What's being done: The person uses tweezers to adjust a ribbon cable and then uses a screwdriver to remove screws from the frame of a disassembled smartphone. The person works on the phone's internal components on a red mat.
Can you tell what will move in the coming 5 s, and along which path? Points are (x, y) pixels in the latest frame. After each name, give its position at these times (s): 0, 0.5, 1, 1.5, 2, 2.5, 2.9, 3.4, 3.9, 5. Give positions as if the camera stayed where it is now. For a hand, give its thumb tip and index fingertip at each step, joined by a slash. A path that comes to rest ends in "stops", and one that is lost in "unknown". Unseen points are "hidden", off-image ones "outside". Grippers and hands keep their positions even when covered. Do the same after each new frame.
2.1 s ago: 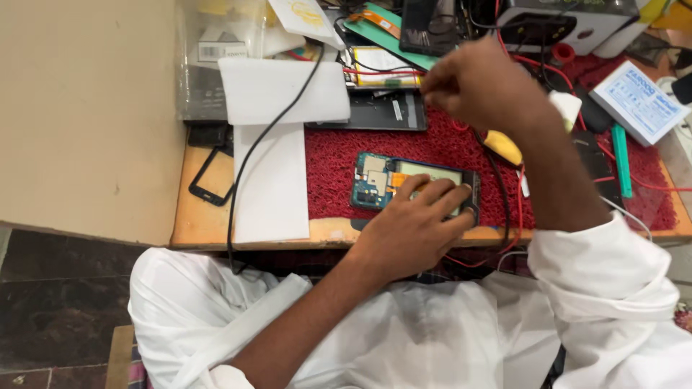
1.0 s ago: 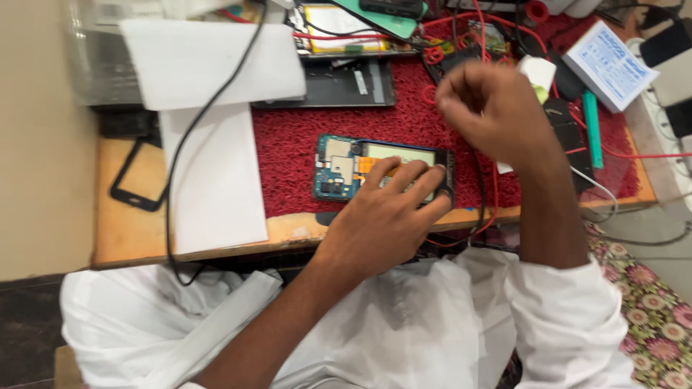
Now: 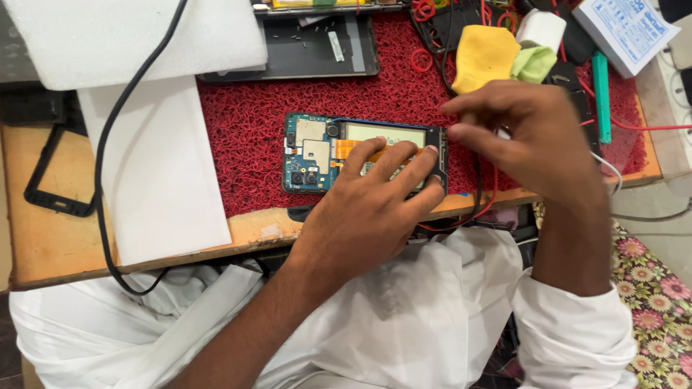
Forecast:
green precision screwdriver: (533, 119) (533, 119) (533, 119) (531, 118) (611, 96) (519, 70) (514, 67) (505, 66) (496, 77) (496, 108)
left hand: (415, 211)/(430, 187) (435, 209)/(443, 184) (430, 207)/(435, 187) (419, 200)/(436, 170) (416, 201)/(434, 173) (422, 195)/(435, 164) (423, 191)/(433, 162) (425, 195)/(436, 161) (422, 202)/(433, 170) (410, 220)/(434, 194)
right hand: (462, 130)/(461, 108) (618, 225)/(619, 213) (563, 138)/(573, 137) (543, 151)/(557, 135) (621, 96)/(612, 87) (512, 90)/(558, 28) (504, 86)/(553, 21) (490, 78)/(531, 20) (466, 88)/(514, 46) (460, 116)/(526, 74)

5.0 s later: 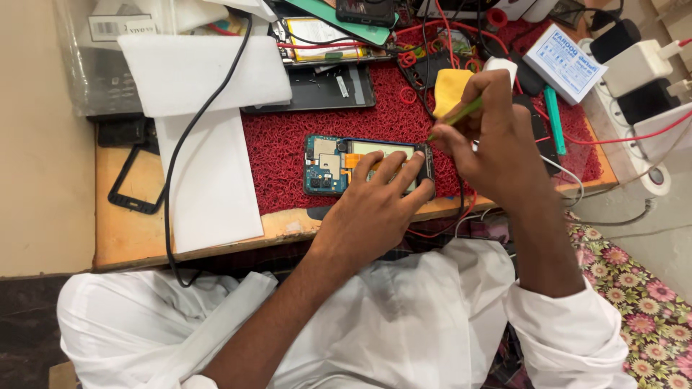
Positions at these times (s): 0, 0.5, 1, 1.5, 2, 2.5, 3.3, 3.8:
green precision screwdriver: (456, 117) (458, 121) (469, 117) (469, 114) (458, 118) (426, 60) (359, 58) (465, 182)
right hand: (434, 125)/(472, 93) (426, 121)/(461, 96) (439, 118)/(486, 92) (435, 126)/(473, 98) (445, 127)/(470, 100) (429, 52)/(433, 42) (354, 76)/(366, 76) (437, 190)/(439, 186)

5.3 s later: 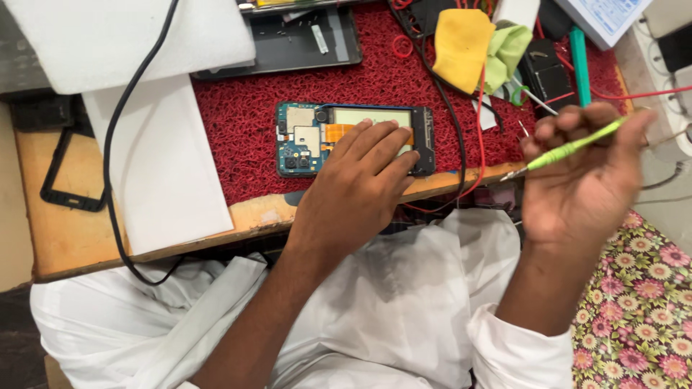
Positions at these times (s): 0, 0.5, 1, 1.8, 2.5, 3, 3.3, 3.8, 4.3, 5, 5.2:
green precision screwdriver: (564, 149) (523, 138) (506, 126) (490, 138) (476, 164) (491, 158) (483, 157) (468, 161) (455, 153) (482, 22) (378, 2)
left hand: (409, 180)/(411, 156) (403, 194)/(415, 171) (406, 189)/(416, 166) (406, 187)/(414, 165) (397, 192)/(406, 168) (400, 188)/(408, 168) (399, 186)/(408, 167) (397, 183)/(408, 166) (405, 180)/(408, 167) (392, 188)/(402, 168) (385, 187)/(396, 166)
right hand: (634, 119)/(575, 125) (511, 136)/(571, 92) (479, 130)/(536, 83) (455, 150)/(506, 100) (447, 159)/(507, 131) (443, 158)/(507, 130) (437, 161)/(491, 133) (441, 167)/(489, 143) (451, 159)/(477, 135) (440, 46)/outside (365, 9)/outside

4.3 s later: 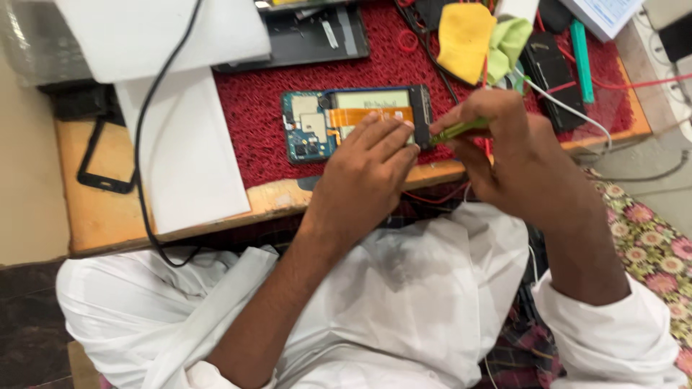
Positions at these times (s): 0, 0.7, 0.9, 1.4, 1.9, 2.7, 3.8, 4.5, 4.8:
green precision screwdriver: (456, 131) (479, 7) outside outside (407, 2) (401, 5) (415, 1) (415, 2) (409, 3)
left hand: (410, 161)/(413, 149) (398, 168)/(407, 149) (392, 167)/(401, 148) (392, 165)/(402, 144) stops
right hand: (453, 138)/(476, 111) (441, 31)/outside (371, 2)/outside (376, 12)/outside (392, 13)/outside (386, 12)/outside (400, 14)/outside (400, 12)/outside (396, 16)/outside

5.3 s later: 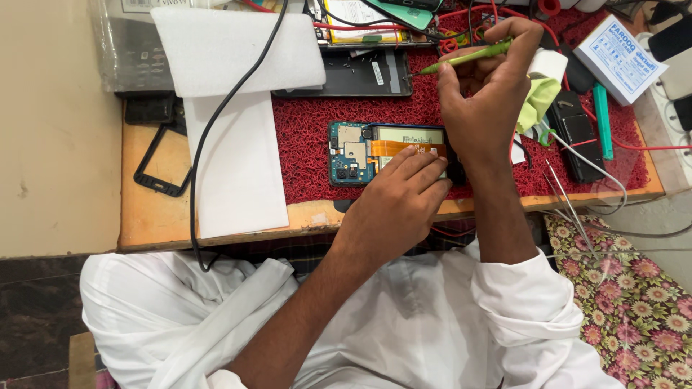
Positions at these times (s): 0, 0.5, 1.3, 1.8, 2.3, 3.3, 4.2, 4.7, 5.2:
green precision screwdriver: (462, 59) (458, 62) (504, 103) (504, 138) (506, 134) (539, 117) (525, 124) (528, 121) (523, 108)
left hand: (434, 195)/(442, 180) (432, 196)/(438, 182) (435, 192)/(440, 178) (434, 191)/(441, 173) (434, 189)/(439, 173) (477, 187)/(459, 138) (477, 160)/(463, 138) (468, 166)/(459, 135) (468, 182)/(458, 140)
right hand: (447, 68)/(489, 46) (442, 48)/(434, 31) (465, 106)/(465, 116) (466, 147)/(465, 146) (468, 149)/(468, 147) (546, 112)/(568, 86) (517, 129)/(509, 125) (507, 134)/(503, 120) (492, 124)/(537, 74)

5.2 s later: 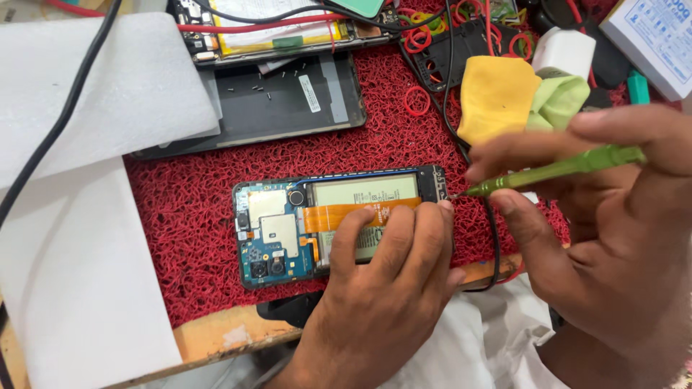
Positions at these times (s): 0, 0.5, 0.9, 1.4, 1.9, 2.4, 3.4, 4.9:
green precision screwdriver: (549, 173) (553, 179) (534, 197) (548, 187) (552, 191) (529, 191) (306, 30) outside
left hand: (457, 276)/(436, 208) (452, 286)/(435, 221) (452, 291)/(431, 223) (448, 294)/(430, 225) (452, 293)/(435, 224) (448, 288)/(429, 223) (408, 304)/(399, 277) (406, 305)/(398, 273)
right hand: (491, 190)/(579, 116) (480, 184)/(602, 129) (475, 195)/(583, 154) (480, 200)/(591, 154) (473, 199)/(586, 143) (492, 201)/(569, 155) (289, 54)/outside (291, 49)/outside

